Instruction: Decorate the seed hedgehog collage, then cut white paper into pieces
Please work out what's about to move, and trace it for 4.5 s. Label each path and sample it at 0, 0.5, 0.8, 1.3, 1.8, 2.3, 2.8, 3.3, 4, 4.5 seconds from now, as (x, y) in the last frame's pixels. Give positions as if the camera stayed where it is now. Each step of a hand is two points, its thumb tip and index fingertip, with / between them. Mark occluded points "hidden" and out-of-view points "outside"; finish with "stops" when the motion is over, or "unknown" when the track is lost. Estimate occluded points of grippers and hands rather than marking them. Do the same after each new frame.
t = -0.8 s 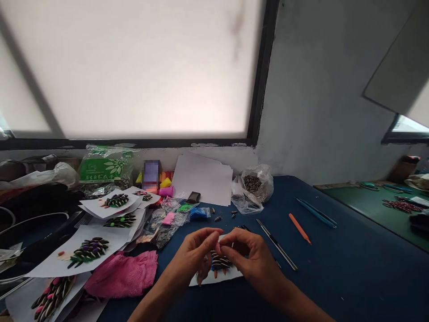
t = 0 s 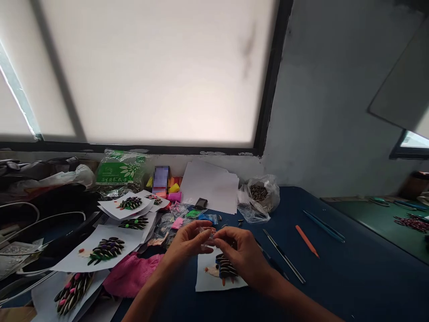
small clear bag of green clay: (194, 214) (194, 214) (194, 214) (194, 214) (194, 214) (191, 213) (190, 214) (188, 213) (190, 213) (203, 229)
small clear bag of orange-brown clay: (208, 237) (211, 235) (205, 234) (196, 225) (194, 224) (189, 242) (189, 242) (189, 242) (189, 242) hidden
left hand: (213, 228)/(213, 223) (215, 232)/(212, 228) (212, 230)/(207, 231) (196, 227)/(193, 223) (198, 222)/(197, 218) (182, 238)/(187, 234) (177, 229)/(185, 223) (193, 219)/(194, 219) (194, 217)/(187, 205) (212, 230)/(210, 234)
right hand: (213, 240)/(210, 246) (211, 229)/(209, 240) (207, 232)/(205, 238) (199, 222)/(201, 223) (192, 223)/(194, 227) (198, 214)/(191, 210) (196, 220)/(196, 222) (192, 224)/(190, 220) (195, 206)/(194, 211) (217, 233)/(215, 240)

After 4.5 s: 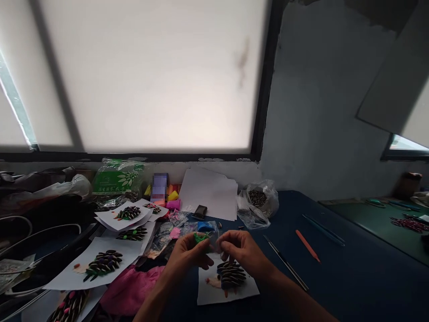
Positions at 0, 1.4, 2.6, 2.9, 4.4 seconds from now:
small clear bag of green clay: (203, 238) (217, 253) (223, 242) (224, 244) (220, 248)
left hand: (212, 238)/(210, 243) (213, 237)/(218, 246) (225, 241)/(217, 241) (225, 243)/(219, 243) (226, 248)/(221, 251)
right hand: (217, 242)/(216, 249) (221, 256)/(228, 255) (223, 243)/(230, 244) (227, 241)/(226, 242) (224, 251)/(219, 251)

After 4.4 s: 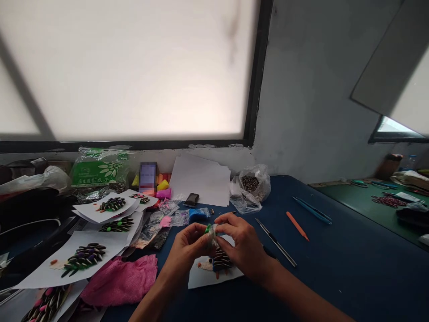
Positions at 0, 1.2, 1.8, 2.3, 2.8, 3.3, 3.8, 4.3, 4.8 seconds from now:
small clear bag of green clay: (211, 233) (192, 248) (198, 262) (196, 265) (198, 274) (173, 243) (190, 262) (191, 262) (196, 265)
tiny piece of green clay: hidden (218, 219) (215, 234) (212, 233) hidden hidden hidden hidden hidden
left hand: (216, 233)/(213, 235) (195, 236)/(201, 238) (216, 230)/(212, 248) (215, 230)/(211, 252) (219, 239)/(226, 261) (188, 213)/(186, 226) (211, 228)/(206, 251) (214, 231)/(215, 228) (217, 233)/(217, 248)
right hand: (216, 236)/(210, 236) (221, 217)/(220, 221) (212, 236)/(211, 234) (210, 240)/(210, 233) (207, 249)/(208, 242) (211, 237)/(214, 245) (210, 235)/(208, 240) (210, 235)/(207, 242) (212, 237)/(211, 244)

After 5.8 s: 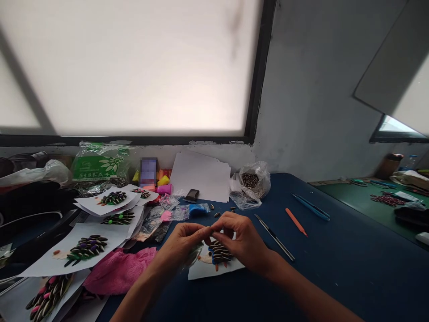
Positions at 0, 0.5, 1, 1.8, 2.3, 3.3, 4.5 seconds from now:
small clear bag of green clay: (194, 255) (194, 256) (196, 258) (183, 245) (186, 248) (194, 253) (192, 255)
left hand: (215, 226)/(210, 245) (216, 228)/(210, 243) (220, 233)/(213, 242) (203, 219)/(201, 217) (210, 225)/(206, 223) (214, 224)/(205, 245) (216, 231)/(212, 236)
right hand: (211, 235)/(208, 239) (212, 233)/(208, 237) (216, 236)/(215, 240) (212, 239)/(211, 242) (219, 234)/(217, 239) (220, 233)/(220, 241) (217, 239)/(213, 242)

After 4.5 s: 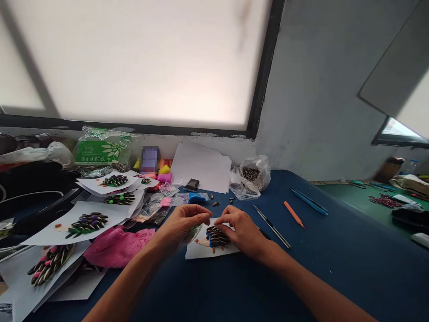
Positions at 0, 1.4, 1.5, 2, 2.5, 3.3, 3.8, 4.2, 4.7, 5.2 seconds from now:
small clear bag of green clay: (191, 234) (195, 237) (195, 237) (196, 238) (198, 240) (198, 246) (197, 245) (200, 249) (197, 243) (199, 244)
left hand: (216, 213)/(211, 219) (220, 214)/(213, 227) (220, 214)/(214, 226) (221, 216)/(217, 225) (223, 217)/(216, 227) (225, 226)/(231, 226) (217, 234)/(232, 216) (217, 237)/(234, 222) (227, 217)/(222, 227) (228, 213)/(223, 238)
right hand: (216, 224)/(212, 227) (228, 221)/(224, 223) (228, 221)/(223, 224) (229, 223)/(223, 226) (223, 218)/(222, 225) (215, 215)/(211, 207) (214, 221)/(212, 203) (213, 221)/(213, 202) (223, 202)/(218, 206) (217, 220)/(217, 222)

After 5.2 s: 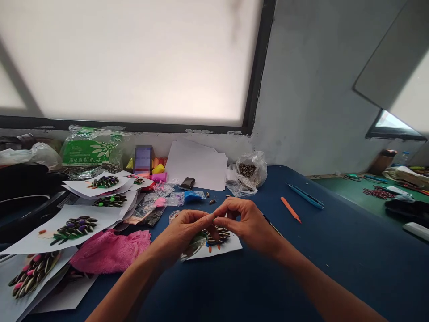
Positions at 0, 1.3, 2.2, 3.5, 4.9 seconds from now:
small clear bag of green clay: (193, 245) (199, 227) (207, 217) (206, 224) (199, 243)
left hand: (223, 211)/(218, 237) (207, 213)/(212, 204) (213, 217)/(210, 213) (216, 223)/(211, 210) (223, 211)/(220, 236)
right hand: (212, 219)/(212, 221) (208, 222)/(209, 235) (223, 213)/(215, 216) (212, 230)/(206, 230) (214, 213)/(214, 215)

